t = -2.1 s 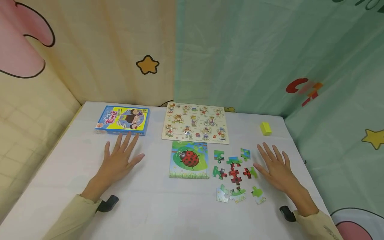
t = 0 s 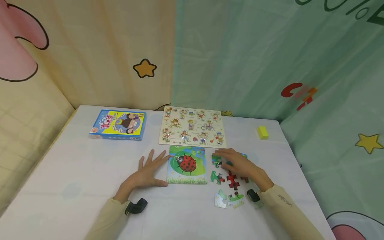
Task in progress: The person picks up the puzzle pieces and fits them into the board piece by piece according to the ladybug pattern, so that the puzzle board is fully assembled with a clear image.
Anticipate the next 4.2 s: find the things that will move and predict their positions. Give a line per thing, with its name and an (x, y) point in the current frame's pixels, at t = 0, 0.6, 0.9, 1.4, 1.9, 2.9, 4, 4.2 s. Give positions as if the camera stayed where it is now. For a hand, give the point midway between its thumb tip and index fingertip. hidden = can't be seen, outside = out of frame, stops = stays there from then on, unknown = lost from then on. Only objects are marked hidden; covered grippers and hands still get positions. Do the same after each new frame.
green corner puzzle piece with ladybug eye: (217, 161) (216, 161) (216, 161) (216, 159) (210, 158) (190, 155) (175, 153) (175, 153)
right hand: (216, 161) (215, 162) (216, 162) (216, 161) (211, 160) (193, 158) (177, 157) (177, 157)

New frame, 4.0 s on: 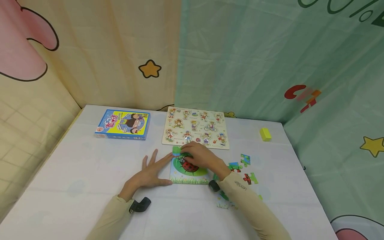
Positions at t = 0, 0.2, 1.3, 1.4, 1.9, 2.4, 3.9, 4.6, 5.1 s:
right hand: (180, 157) (180, 157) (178, 157) (178, 157) (180, 155) (198, 155) (234, 168) stops

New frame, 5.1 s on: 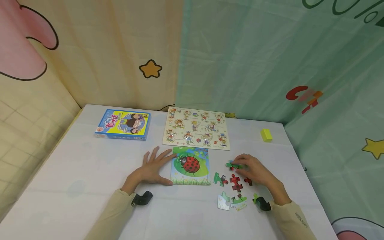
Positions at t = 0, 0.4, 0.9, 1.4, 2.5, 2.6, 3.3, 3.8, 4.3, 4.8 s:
blue, green and red edge puzzle piece: (233, 166) (228, 164) (218, 161) (207, 158) (194, 157) (194, 157) (191, 154) stops
right hand: (233, 169) (227, 167) (217, 163) (207, 160) (194, 160) (193, 159) (189, 158) stops

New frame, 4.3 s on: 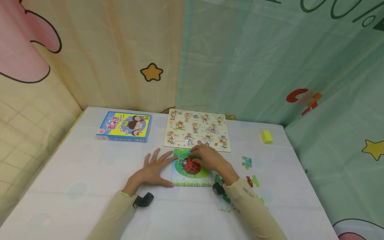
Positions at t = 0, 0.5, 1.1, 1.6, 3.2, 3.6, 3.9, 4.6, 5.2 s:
right hand: (189, 160) (189, 160) (189, 159) (190, 160) (228, 157) (237, 159) (242, 160) (248, 163) (248, 161)

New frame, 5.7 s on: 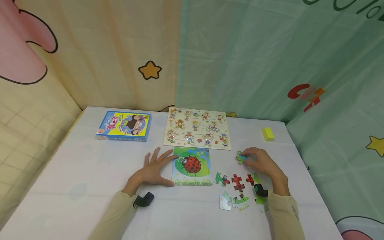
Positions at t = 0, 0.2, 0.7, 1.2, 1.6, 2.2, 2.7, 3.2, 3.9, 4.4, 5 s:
blue and green corner puzzle piece: (241, 157) (238, 156) (228, 156) (214, 155) (208, 155) (204, 154) stops
right hand: (242, 160) (238, 160) (228, 158) (215, 157) (209, 157) (203, 159) stops

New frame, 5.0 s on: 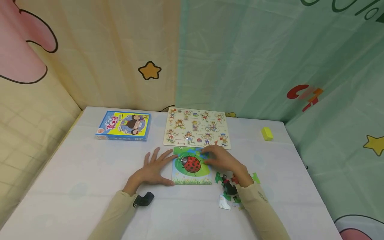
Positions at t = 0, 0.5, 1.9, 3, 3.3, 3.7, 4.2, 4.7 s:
green puzzle piece with ladybug head part: (221, 178) (221, 178) (222, 178) (214, 173) (210, 171) (202, 168) (190, 168) (181, 166)
right hand: (201, 159) (210, 165) (218, 181) (210, 177) (206, 175) (199, 173) (186, 172) (178, 169)

